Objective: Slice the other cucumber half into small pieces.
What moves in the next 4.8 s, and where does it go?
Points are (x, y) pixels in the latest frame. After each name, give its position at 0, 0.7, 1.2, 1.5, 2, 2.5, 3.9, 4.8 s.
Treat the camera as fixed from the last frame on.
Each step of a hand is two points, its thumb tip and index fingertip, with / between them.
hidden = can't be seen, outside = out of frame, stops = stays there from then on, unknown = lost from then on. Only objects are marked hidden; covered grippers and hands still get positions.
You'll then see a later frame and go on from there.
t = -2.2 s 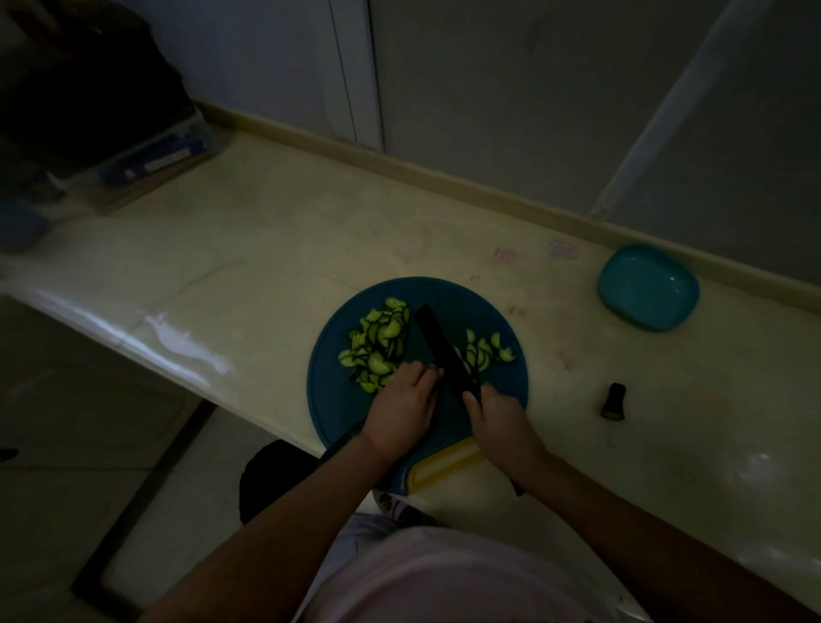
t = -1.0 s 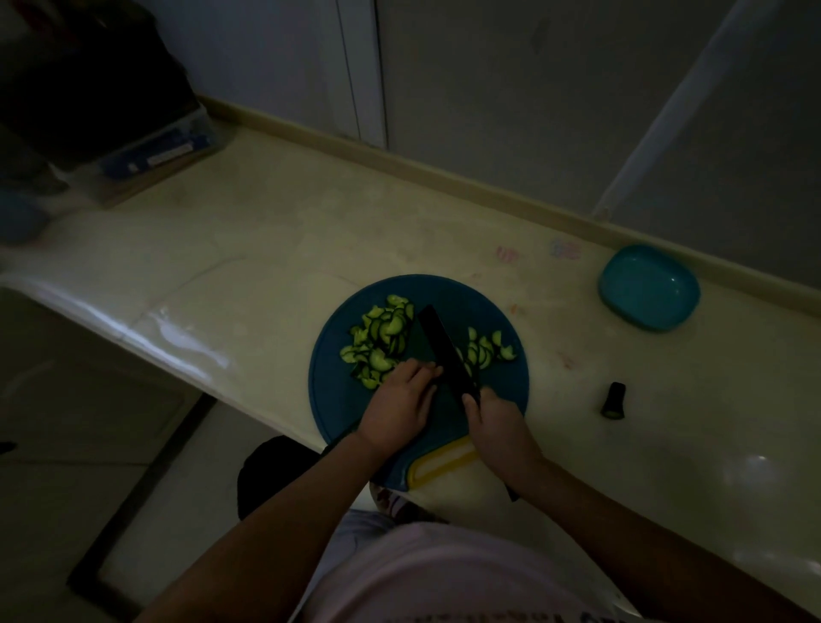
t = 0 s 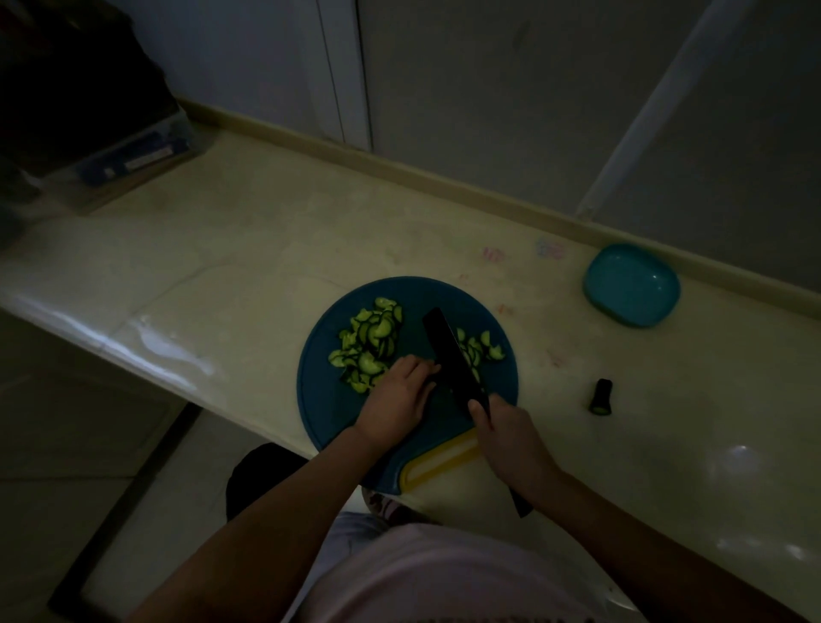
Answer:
right hand: (472, 398)/(483, 425) (460, 396)/(467, 417) (471, 389)/(478, 407) (468, 395)/(476, 416) stops

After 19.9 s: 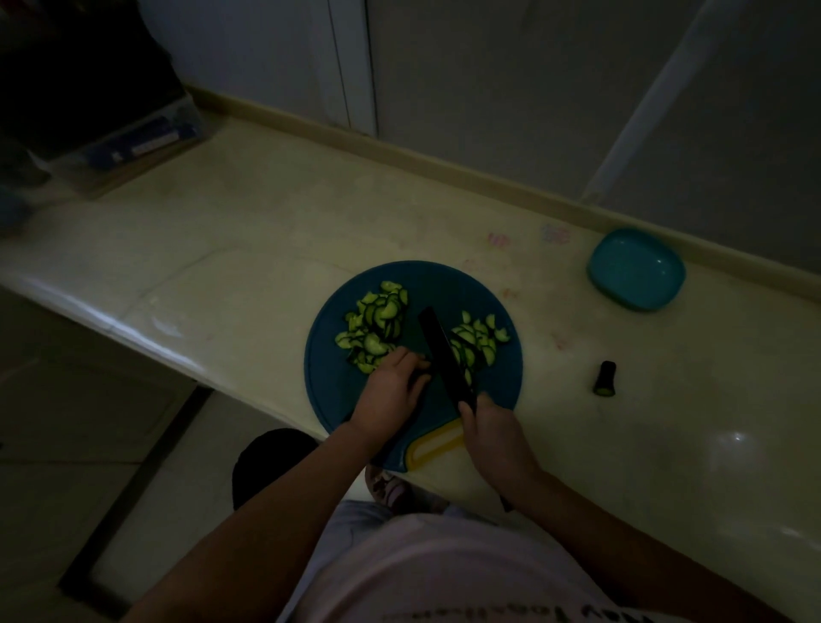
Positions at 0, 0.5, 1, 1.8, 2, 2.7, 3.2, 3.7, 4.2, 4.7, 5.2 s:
black kitchen knife: (453, 371) (448, 376) (443, 378) (449, 376) (449, 376) (448, 375) (446, 379) (442, 379) (444, 380) stops

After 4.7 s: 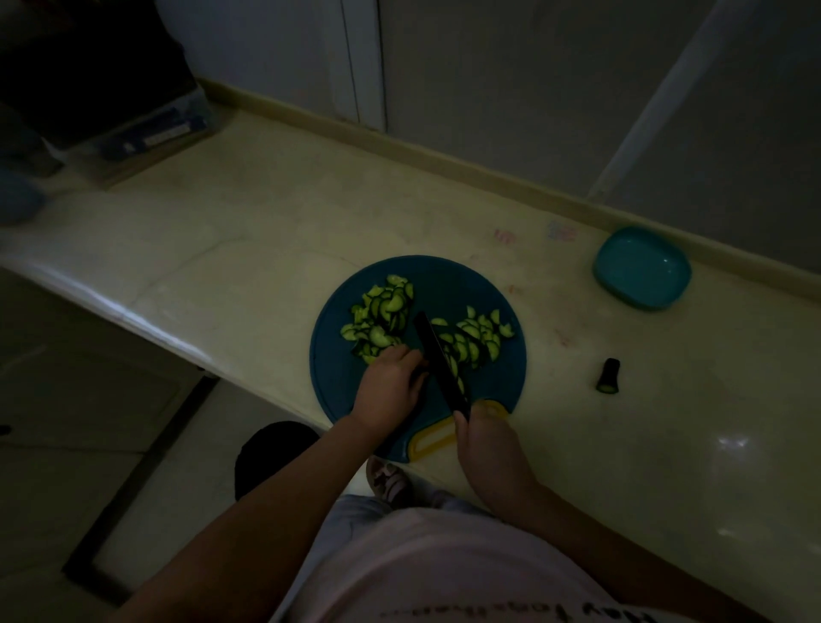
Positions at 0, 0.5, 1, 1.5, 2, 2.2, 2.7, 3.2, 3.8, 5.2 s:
black kitchen knife: (446, 379) (453, 377) (461, 376) (461, 376) (453, 376) (450, 378) (463, 369) (485, 351) (457, 379) (452, 373)
dark green cucumber half: (387, 387) (392, 385) (395, 379) (395, 378) (393, 379) (391, 379) (393, 379) (403, 374) (390, 381) (394, 380)
left hand: (421, 377)/(419, 371) (427, 379)/(424, 372) (431, 369)/(428, 362) (432, 371)/(428, 365) (431, 369)/(428, 362) (429, 372)/(427, 366) (431, 366)/(428, 359) (450, 364)/(435, 356) (426, 371)/(418, 359) (428, 370)/(429, 363)
right hand: (457, 402)/(467, 411) (464, 399)/(472, 411) (473, 399)/(481, 413) (472, 401)/(480, 419) (462, 400)/(469, 416) (459, 404)/(462, 422) (475, 396)/(482, 410) (497, 380)/(504, 396) (470, 405)/(478, 418) (464, 398)/(471, 412)

